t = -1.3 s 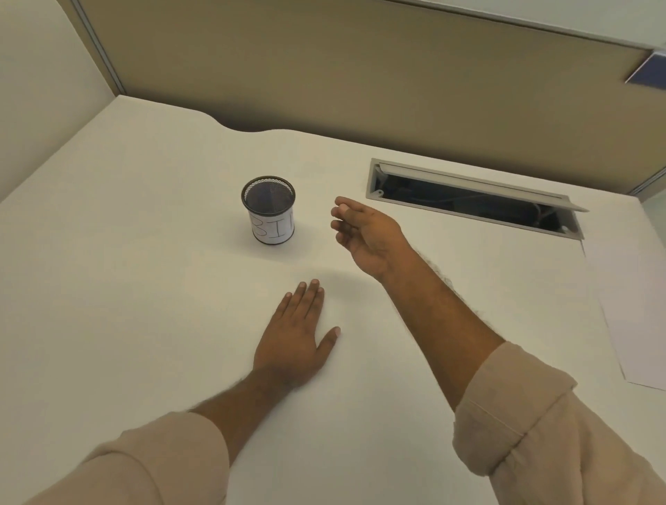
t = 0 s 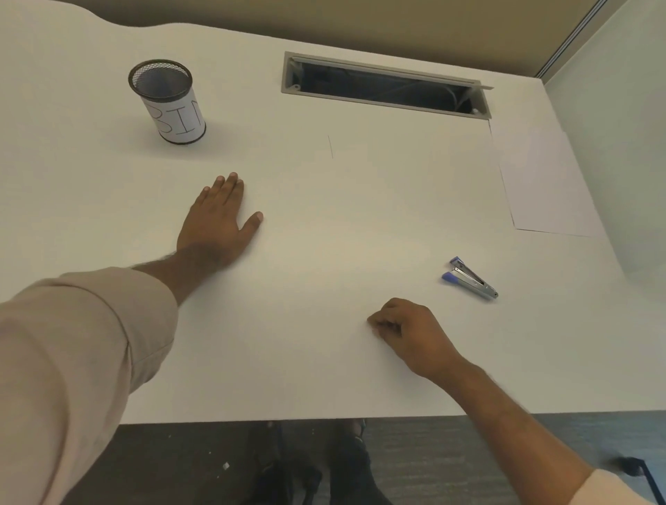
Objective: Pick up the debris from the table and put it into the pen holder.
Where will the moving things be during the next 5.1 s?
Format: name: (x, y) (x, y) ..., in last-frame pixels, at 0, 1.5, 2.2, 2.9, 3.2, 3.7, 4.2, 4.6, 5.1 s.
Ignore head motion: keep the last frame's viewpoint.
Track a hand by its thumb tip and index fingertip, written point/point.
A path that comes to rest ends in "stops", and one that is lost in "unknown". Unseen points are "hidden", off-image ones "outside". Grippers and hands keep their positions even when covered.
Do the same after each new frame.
tiny debris bit: (368, 322) hidden (318, 204) (164, 39) (157, 61) hidden hidden hidden hidden
right hand: (377, 325)/(368, 321) (369, 320)/(360, 323) (318, 207)/(316, 211) (165, 39)/(164, 44) (169, 60)/(160, 66) (167, 64)/(159, 67) (267, 100)/(264, 102) (372, 247)/(369, 252) (375, 313)/(367, 314)

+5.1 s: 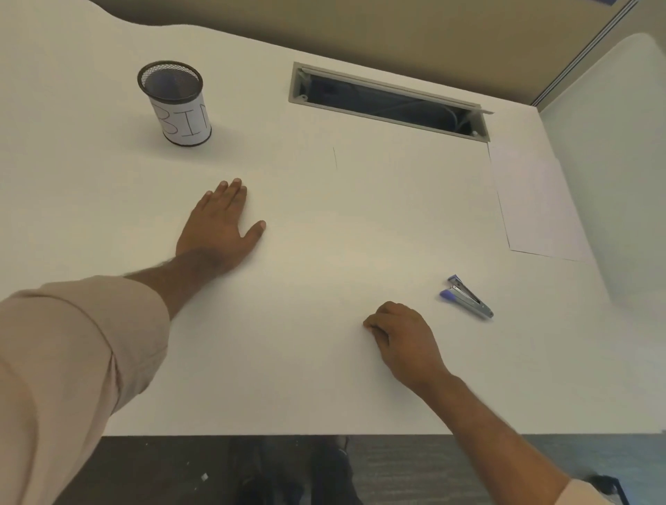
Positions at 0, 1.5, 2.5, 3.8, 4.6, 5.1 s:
tiny debris bit: (364, 327) hidden (324, 195) hidden hidden hidden
right hand: (373, 328)/(365, 328) (366, 338)/(364, 340) (325, 196)/(324, 207) (180, 62)/(177, 65) (346, 186)/(341, 192) (371, 313)/(366, 317)

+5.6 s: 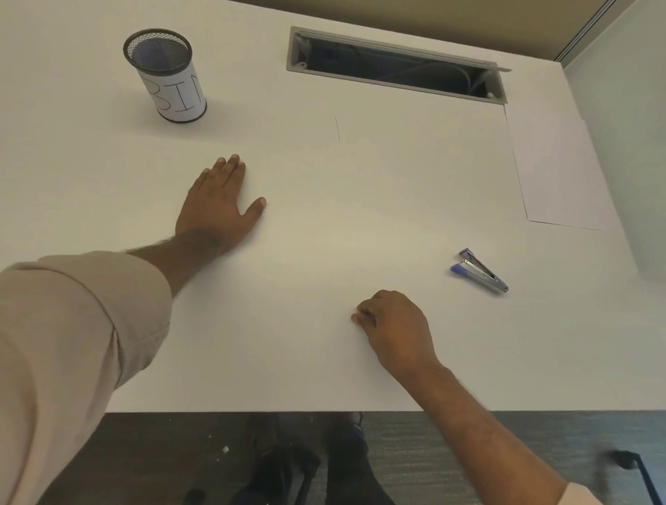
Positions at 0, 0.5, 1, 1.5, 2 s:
tiny debris bit: (354, 311) (369, 288) (383, 268) (301, 128) (163, 24)
right hand: (359, 305)/(359, 312) (371, 309)/(368, 321) (389, 260)/(389, 271) (304, 128)/(314, 149) (169, 20)/(169, 38)

